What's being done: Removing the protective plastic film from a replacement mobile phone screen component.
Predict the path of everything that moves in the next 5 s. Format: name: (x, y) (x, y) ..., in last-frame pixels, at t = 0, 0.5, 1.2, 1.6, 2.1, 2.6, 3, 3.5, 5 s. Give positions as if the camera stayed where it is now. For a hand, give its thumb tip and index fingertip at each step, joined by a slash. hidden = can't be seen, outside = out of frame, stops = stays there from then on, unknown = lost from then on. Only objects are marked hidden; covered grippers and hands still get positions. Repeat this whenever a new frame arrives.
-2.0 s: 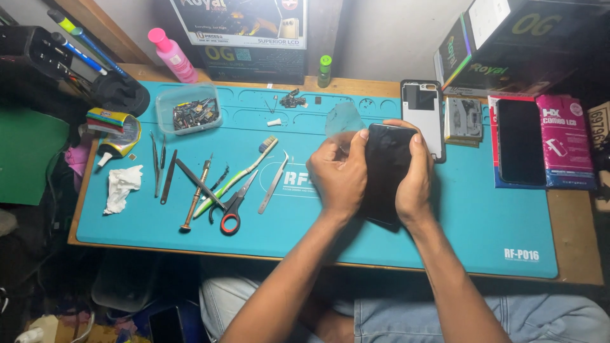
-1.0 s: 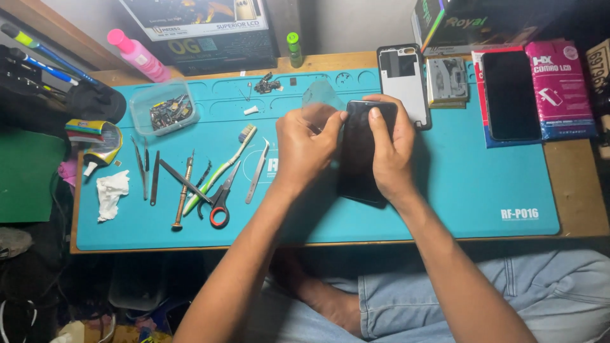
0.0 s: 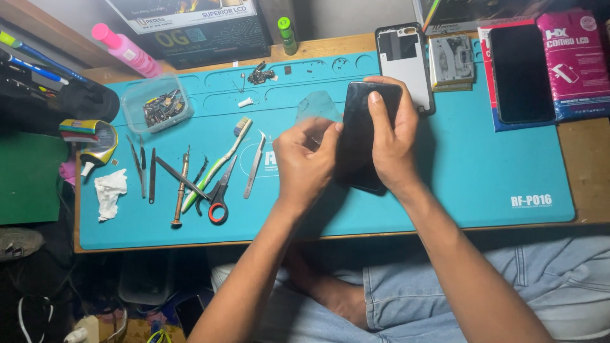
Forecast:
black phone screen assembly: (366, 135) (370, 133) (370, 136) (370, 135) (366, 137) (363, 138) (363, 140) (364, 146) (361, 153)
translucent plastic film piece: (318, 112) (321, 126) (320, 142) (320, 154) (317, 117) (313, 95) (310, 101) (314, 96) (302, 100)
left hand: (338, 128)/(340, 133) (337, 142)/(339, 148) (331, 157)/(334, 160) (331, 167)/(332, 163) (331, 128)/(338, 132) (334, 104)/(339, 109) (333, 105)/(336, 109) (332, 94)/(336, 97) (325, 109)/(325, 111)
right hand: (377, 91)/(364, 81) (376, 88)/(362, 78) (379, 96)/(371, 83) (378, 95)/(370, 81) (377, 90)/(363, 82) (374, 93)/(357, 82) (400, 84)/(348, 82) (396, 95)/(347, 92) (380, 99)/(339, 107)

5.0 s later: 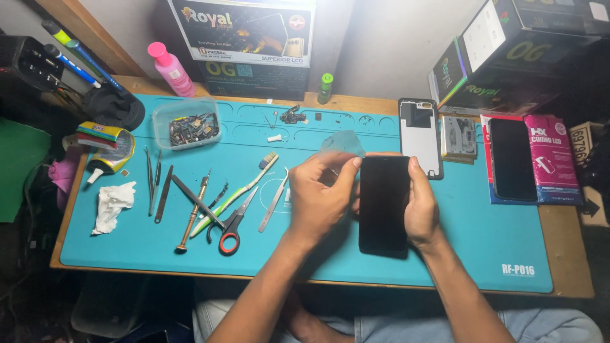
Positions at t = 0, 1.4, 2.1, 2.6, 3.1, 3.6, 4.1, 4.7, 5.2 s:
black phone screen assembly: (384, 204) (399, 144) (439, 166) (448, 160) (448, 168) (443, 168) (440, 169) stops
translucent plastic film piece: (341, 151) (301, 164) (353, 213) (362, 214) (371, 214) (368, 215) (364, 215) stops
left hand: (361, 162)/(360, 163) (335, 164)/(333, 159) (365, 204)/(374, 201) (385, 208)/(390, 209) (390, 207)/(396, 213) (385, 202)/(388, 208) (380, 203)/(382, 205) stops
right hand: (408, 161)/(367, 160) (483, 220)/(417, 153) (516, 178)/(428, 118) (516, 186)/(443, 127) (509, 190)/(438, 141) (504, 193)/(432, 147) (502, 195)/(426, 148) (501, 198)/(424, 150) (498, 192)/(419, 151)

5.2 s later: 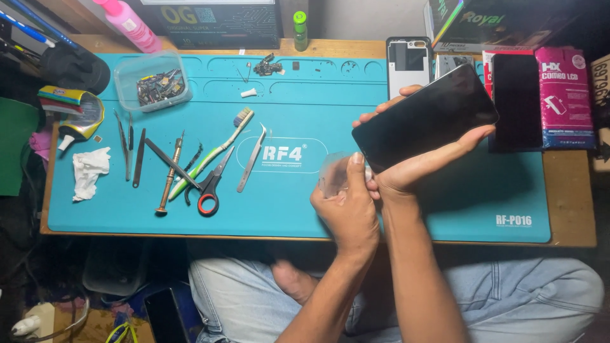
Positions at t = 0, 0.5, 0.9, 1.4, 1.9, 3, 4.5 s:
right hand: (496, 138)/(407, 94) (502, 137)/(420, 92) (495, 135)/(414, 92) (488, 135)/(407, 91) (487, 137)/(405, 94) stops

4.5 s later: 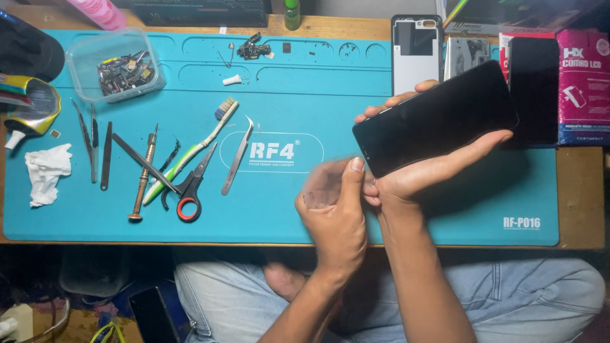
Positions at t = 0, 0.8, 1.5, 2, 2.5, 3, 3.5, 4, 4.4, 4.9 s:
black phone screen assembly: (435, 120) (441, 119) (440, 118) (367, 131) (318, 162) (319, 162) (327, 164) (345, 158) (346, 158) (355, 170)
translucent plastic film piece: (334, 181) (335, 180) (340, 184) (259, 160) (250, 131) (243, 133) (254, 130) (262, 158) (291, 172) (255, 111)
left hand: (360, 165)/(366, 163) (367, 167)/(369, 169) (366, 173)/(370, 173) (293, 154)/(296, 143) (264, 154)/(279, 136) (258, 156)/(268, 137) (267, 155)/(276, 138) (279, 170)/(279, 154) (300, 178)/(291, 160) (309, 129)/(306, 117)
right hand: (508, 142)/(419, 92) (514, 144)/(427, 92) (517, 143)/(425, 89) (467, 141)/(443, 90) (304, 184)/(293, 114) (312, 184)/(303, 133) (323, 181)/(309, 129) (343, 183)/(338, 127) (343, 182)/(340, 121) (415, 109)/(350, 108)

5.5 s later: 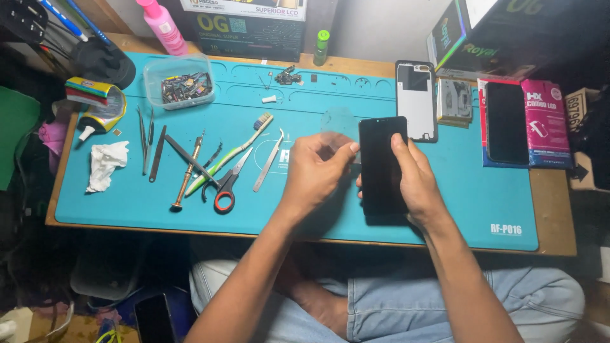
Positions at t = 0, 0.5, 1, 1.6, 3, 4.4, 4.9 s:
black phone screen assembly: (384, 168) (385, 176) (393, 122) (425, 149) (420, 155) stops
translucent plastic film piece: (340, 131) (333, 135) (342, 155) (389, 200) (379, 195) stops
left hand: (356, 146)/(354, 151) (354, 147)/(349, 150) (350, 136)/(339, 135) (378, 186)/(383, 196) (361, 173)/(370, 178) (356, 171)/(367, 174) (368, 175)/(375, 191)
right hand: (396, 137)/(372, 140) (389, 145)/(367, 145) (456, 155)/(407, 154) (495, 146)/(429, 119) (483, 157)/(424, 130) (477, 158)/(422, 134) (487, 154)/(426, 128)

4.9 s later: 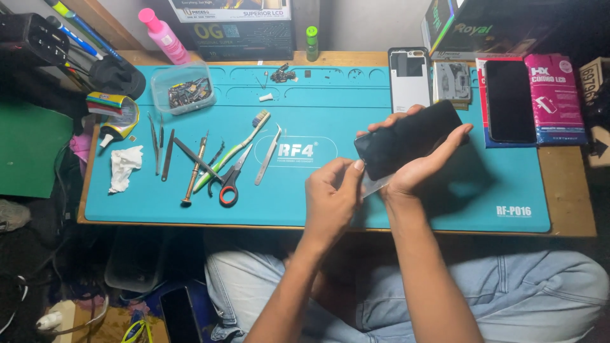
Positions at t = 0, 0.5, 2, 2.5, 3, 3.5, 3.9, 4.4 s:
black phone screen assembly: (410, 141) (406, 139) (405, 148) (403, 142) (391, 144) (386, 150) stops
translucent plastic film piece: (372, 185) (369, 184) (353, 175) (361, 190) (365, 197) (355, 184) (356, 175) (358, 167)
left hand: (358, 162)/(366, 177) (350, 164)/(363, 177) (340, 153)/(354, 167) (348, 168)/(356, 188) (358, 171)/(359, 189) (354, 161)/(362, 178) (352, 153)/(358, 172) (352, 148)/(360, 167)
right hand: (474, 132)/(412, 112) (468, 125)/(405, 111) (459, 136)/(404, 122) (460, 118)/(429, 91) (430, 98)/(390, 92) (412, 98)/(372, 96) stops

